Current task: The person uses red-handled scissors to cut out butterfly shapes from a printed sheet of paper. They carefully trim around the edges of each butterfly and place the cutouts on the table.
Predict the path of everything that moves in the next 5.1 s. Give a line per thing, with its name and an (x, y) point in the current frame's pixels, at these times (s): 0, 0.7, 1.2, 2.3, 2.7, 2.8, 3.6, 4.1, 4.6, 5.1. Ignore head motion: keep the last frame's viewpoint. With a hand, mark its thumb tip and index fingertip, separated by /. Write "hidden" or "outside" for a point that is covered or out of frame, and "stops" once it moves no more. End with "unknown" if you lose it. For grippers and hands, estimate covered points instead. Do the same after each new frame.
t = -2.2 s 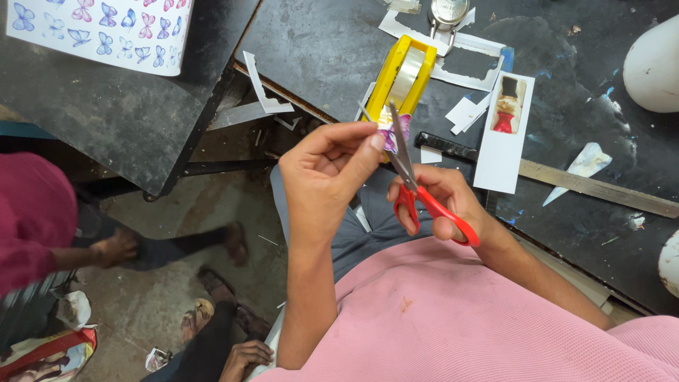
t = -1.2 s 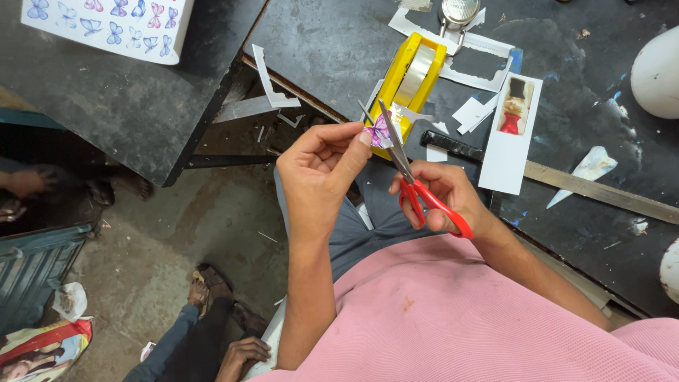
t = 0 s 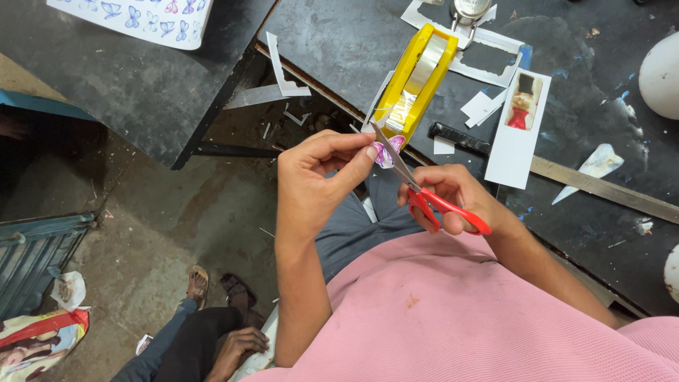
red-handled scissors: (418, 190) (416, 189) (415, 179) (418, 178) (420, 178) (419, 177) (419, 174) (416, 182) (417, 188) (420, 183)
purple paper butterfly cutout: (387, 151) (392, 150) (387, 141) (393, 138) (395, 139) (394, 139) (394, 136) (395, 141) (401, 146) (406, 141)
left hand: (371, 153)/(372, 136) (374, 152)/(373, 135) (374, 148)/(371, 135) (378, 150)/(376, 140) (382, 151)/(379, 141) (381, 150)/(378, 140) (382, 149)/(379, 140) (380, 146)/(377, 130) (384, 141)/(374, 128) (389, 138)/(382, 127)
right hand: (462, 226)/(408, 204) (459, 227)/(406, 203) (458, 222)/(401, 196) (459, 220)/(398, 191) (458, 220)/(398, 191) (457, 221)/(399, 192) (448, 218)/(399, 189) (453, 226)/(403, 197) stops

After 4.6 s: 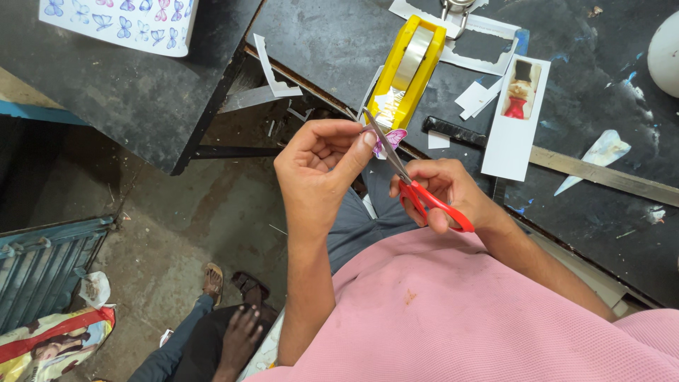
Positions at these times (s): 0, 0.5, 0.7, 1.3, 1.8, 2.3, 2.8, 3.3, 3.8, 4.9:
left hand: (368, 137)/(358, 125) (373, 134)/(365, 123) (375, 138)/(368, 118) (372, 138)/(361, 114) (373, 138)/(369, 119) (374, 140)/(371, 120) (371, 141)/(367, 125) (376, 148)/(371, 130) (374, 148)/(372, 129) (384, 148)/(380, 139)
right hand: (448, 224)/(399, 195) (449, 219)/(400, 190) (448, 217)/(400, 190) (447, 210)/(397, 189) (449, 212)/(395, 190) (446, 212)/(395, 190) (445, 213)/(394, 192) (454, 208)/(395, 193) (452, 211)/(397, 194) (455, 203)/(396, 186)

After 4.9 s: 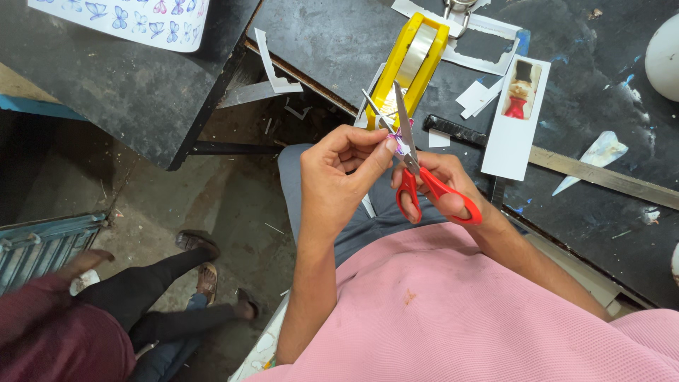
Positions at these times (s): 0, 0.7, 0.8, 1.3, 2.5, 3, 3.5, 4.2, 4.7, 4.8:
red-handled scissors: (416, 169) (411, 172) (411, 171) (410, 172) (408, 176) (408, 175) (407, 174) (398, 157) (395, 101) (403, 91)
purple paper butterfly cutout: (400, 142) (396, 141) (396, 141) (394, 139) (388, 141) (389, 141) (388, 139) (362, 124) (347, 124) (340, 123)
left hand: (389, 146)/(386, 137) (383, 148)/(380, 136) (382, 147)/(379, 135) (379, 144)/(374, 128) (377, 145)/(368, 136) (377, 145)/(368, 136) (377, 144)/(368, 138) (356, 138)/(346, 140) (342, 140)/(330, 125) (336, 140)/(328, 127)
right hand: (458, 204)/(398, 186) (449, 210)/(397, 189) (448, 211)/(397, 189) (449, 214)/(398, 188) (441, 216)/(396, 190) (443, 215)/(395, 190) (441, 213)/(394, 188) (388, 190)/(387, 160) (363, 146)/(375, 105) (366, 139)/(375, 97)

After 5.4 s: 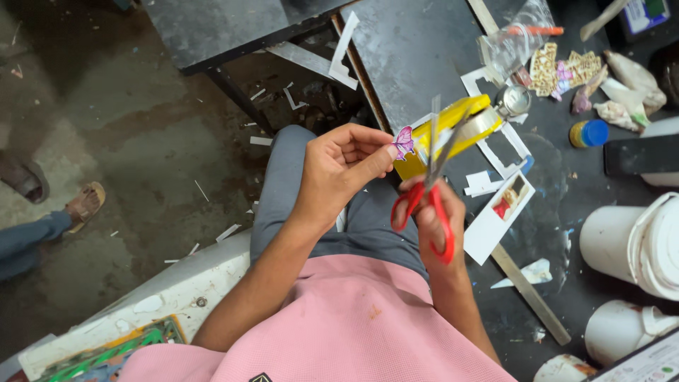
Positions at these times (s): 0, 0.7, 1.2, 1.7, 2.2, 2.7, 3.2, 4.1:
red-handled scissors: (430, 186) (409, 198) (408, 198) (410, 197) (411, 200) (419, 203) (421, 201) (427, 194)
purple paper butterfly cutout: (403, 143) (402, 157) (401, 167) (404, 168) (407, 164) (408, 153) (412, 160) (420, 162)
left hand: (390, 153)/(391, 143) (392, 161)/(392, 150) (399, 170)/(401, 159) (402, 171)/(402, 162) (400, 169)/(400, 160) (396, 161)/(393, 150) (402, 170)/(395, 163) (412, 172)/(403, 168)
right hand: (430, 210)/(405, 185) (412, 237)/(386, 201) (413, 237)/(387, 200) (417, 237)/(388, 202) (416, 240)/(388, 204) (422, 239)/(396, 205) (426, 235)/(396, 199) (439, 233)/(405, 184)

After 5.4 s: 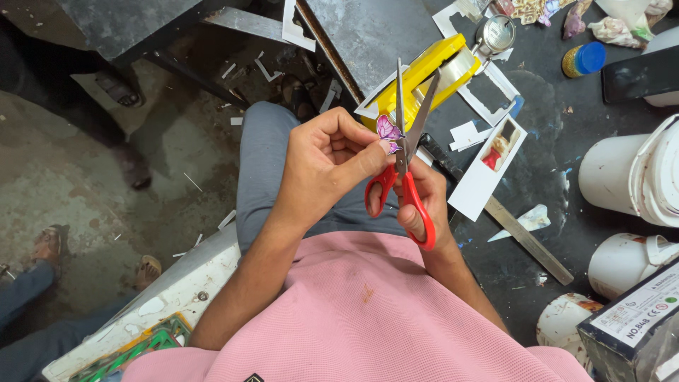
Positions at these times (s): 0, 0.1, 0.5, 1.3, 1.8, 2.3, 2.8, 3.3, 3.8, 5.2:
red-handled scissors: (402, 170) (402, 170) (403, 171) (413, 172) (417, 170) (413, 176) (401, 185) (391, 187) stops
purple paper butterfly cutout: (389, 133) (390, 133) (391, 135) (401, 139) (404, 139) (394, 131) (388, 140) (387, 146) (385, 144) (384, 150)
left hand: (382, 148)/(371, 144) (383, 148)/(372, 144) (383, 150)/(373, 144) (393, 152)/(385, 145) (396, 151)/(386, 145) (379, 138)/(376, 129) (373, 140)/(377, 124) (370, 143)/(374, 127) stops
right hand: (410, 216)/(375, 162) (410, 216)/(374, 161) (416, 216)/(373, 159) (424, 221)/(382, 157) (431, 222)/(384, 170) (428, 223)/(389, 182) (419, 234)/(379, 192) (409, 235)/(375, 196) (411, 233)/(373, 193) (409, 236)/(377, 201)

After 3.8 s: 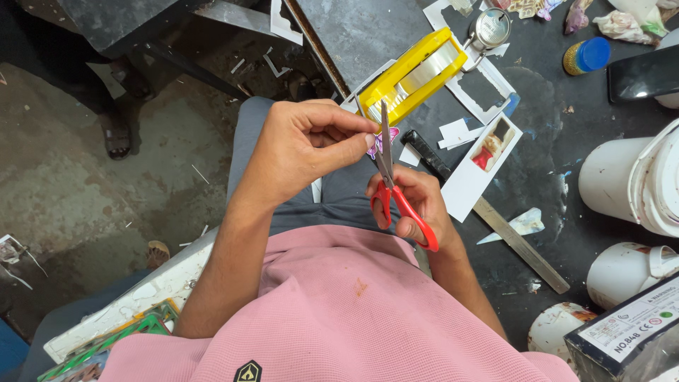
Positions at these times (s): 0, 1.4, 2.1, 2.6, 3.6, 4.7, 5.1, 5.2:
red-handled scissors: (389, 185) (389, 188) (390, 188) (394, 189) (439, 153) (444, 152) (473, 162) (482, 159)
purple paper butterfly cutout: (383, 141) (381, 148) (384, 148) (377, 135) (244, 101) (158, 115) (240, 93) (264, 82)
left hand: (365, 140)/(371, 124) (366, 144)/(372, 129) (369, 141)/(373, 127) (362, 133)/(366, 117) (233, 108)/(230, 92) (149, 124)/(141, 110) (240, 104)/(229, 80) (266, 96)/(256, 70)
right hand: (408, 231)/(372, 191) (405, 235)/(376, 199) (412, 234)/(378, 199) (418, 234)/(377, 197) (412, 169)/(414, 157) (420, 169)/(420, 158) (443, 174)/(445, 162) (451, 173)/(454, 162)

